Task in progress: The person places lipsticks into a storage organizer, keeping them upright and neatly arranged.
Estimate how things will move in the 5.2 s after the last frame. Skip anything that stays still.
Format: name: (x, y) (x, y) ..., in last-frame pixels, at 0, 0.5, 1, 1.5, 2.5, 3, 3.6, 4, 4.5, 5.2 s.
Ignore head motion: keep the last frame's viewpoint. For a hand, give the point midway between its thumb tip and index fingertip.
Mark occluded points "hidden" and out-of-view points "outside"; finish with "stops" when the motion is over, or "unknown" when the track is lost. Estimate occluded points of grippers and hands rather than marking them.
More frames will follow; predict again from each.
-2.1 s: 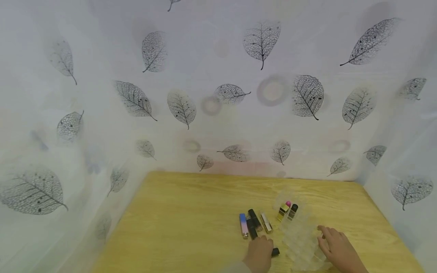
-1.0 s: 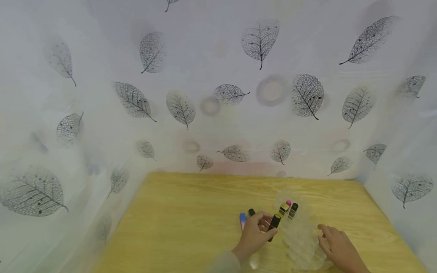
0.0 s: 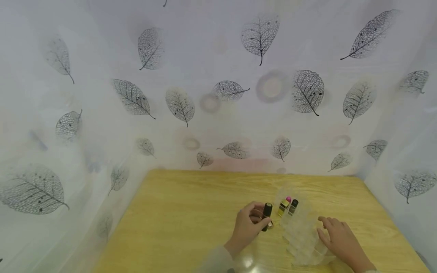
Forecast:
black lipstick with gold band: (266, 216) (268, 219) (269, 218) (266, 216) (268, 213) (268, 214) (269, 217) (272, 215) (284, 202) (295, 201)
left hand: (270, 215) (271, 218) (272, 218) (270, 214) (270, 208) (270, 206) (271, 209) (274, 208) (288, 197) (300, 197)
right hand: (318, 226) (287, 214) (269, 214) (276, 218) (272, 222) (286, 218) (317, 224) (320, 230) stops

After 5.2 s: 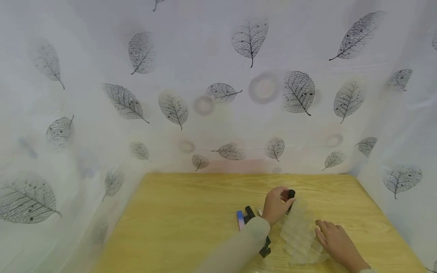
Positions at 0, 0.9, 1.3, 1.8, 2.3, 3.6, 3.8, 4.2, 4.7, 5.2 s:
black lipstick with gold band: (290, 201) (287, 205) (286, 207) (288, 208) stops
left hand: (294, 196) (292, 202) (290, 204) (292, 205) (288, 203) (242, 215) (241, 217) stops

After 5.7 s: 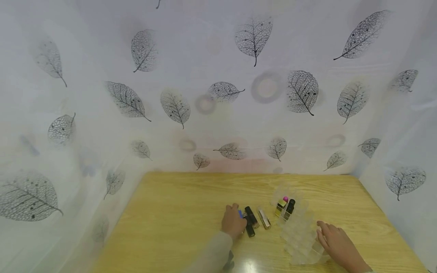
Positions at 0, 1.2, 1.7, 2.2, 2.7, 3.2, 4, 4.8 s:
black lipstick with clear pinkish end: (252, 218) hidden hidden hidden (257, 200) (260, 194) (263, 201) (268, 204)
left hand: (241, 214) (260, 210) (257, 212) (258, 211) (258, 199) (265, 192) (267, 197) (270, 198)
right hand: (317, 229) (317, 230) (317, 230) (317, 230) (317, 229) (317, 229) (318, 226) (274, 213)

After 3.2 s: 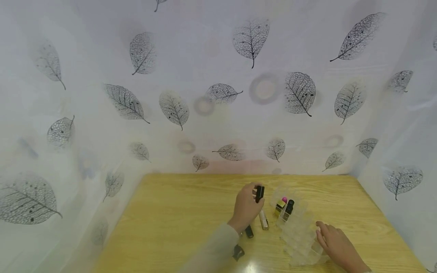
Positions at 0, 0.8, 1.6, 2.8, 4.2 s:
black lipstick with clear pinkish end: (259, 195) (262, 201) (267, 204) (273, 210) (276, 207)
left hand: (264, 192) (266, 197) (269, 199) (274, 212) (279, 210)
right hand: (316, 230) (317, 226) (273, 213) (276, 204) (314, 225)

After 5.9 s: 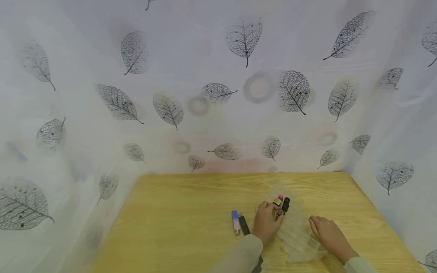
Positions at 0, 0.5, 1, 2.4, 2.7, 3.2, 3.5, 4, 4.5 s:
black lipstick with clear pinkish end: (244, 224) (244, 224) hidden hidden hidden hidden hidden (252, 210) (259, 209)
left hand: (281, 214) (278, 214) (261, 211) (253, 223) (253, 220) (253, 218) (253, 219) (254, 209) (262, 205)

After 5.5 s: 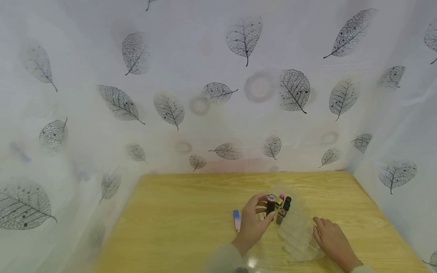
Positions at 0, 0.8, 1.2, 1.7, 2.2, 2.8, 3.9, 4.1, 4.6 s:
black lipstick with clear pinkish end: (270, 206) (287, 210) (286, 216) (286, 222) (285, 226) stops
left hand: (273, 204) (289, 206) (289, 213) (289, 220) (290, 223) (277, 219) (237, 216) stops

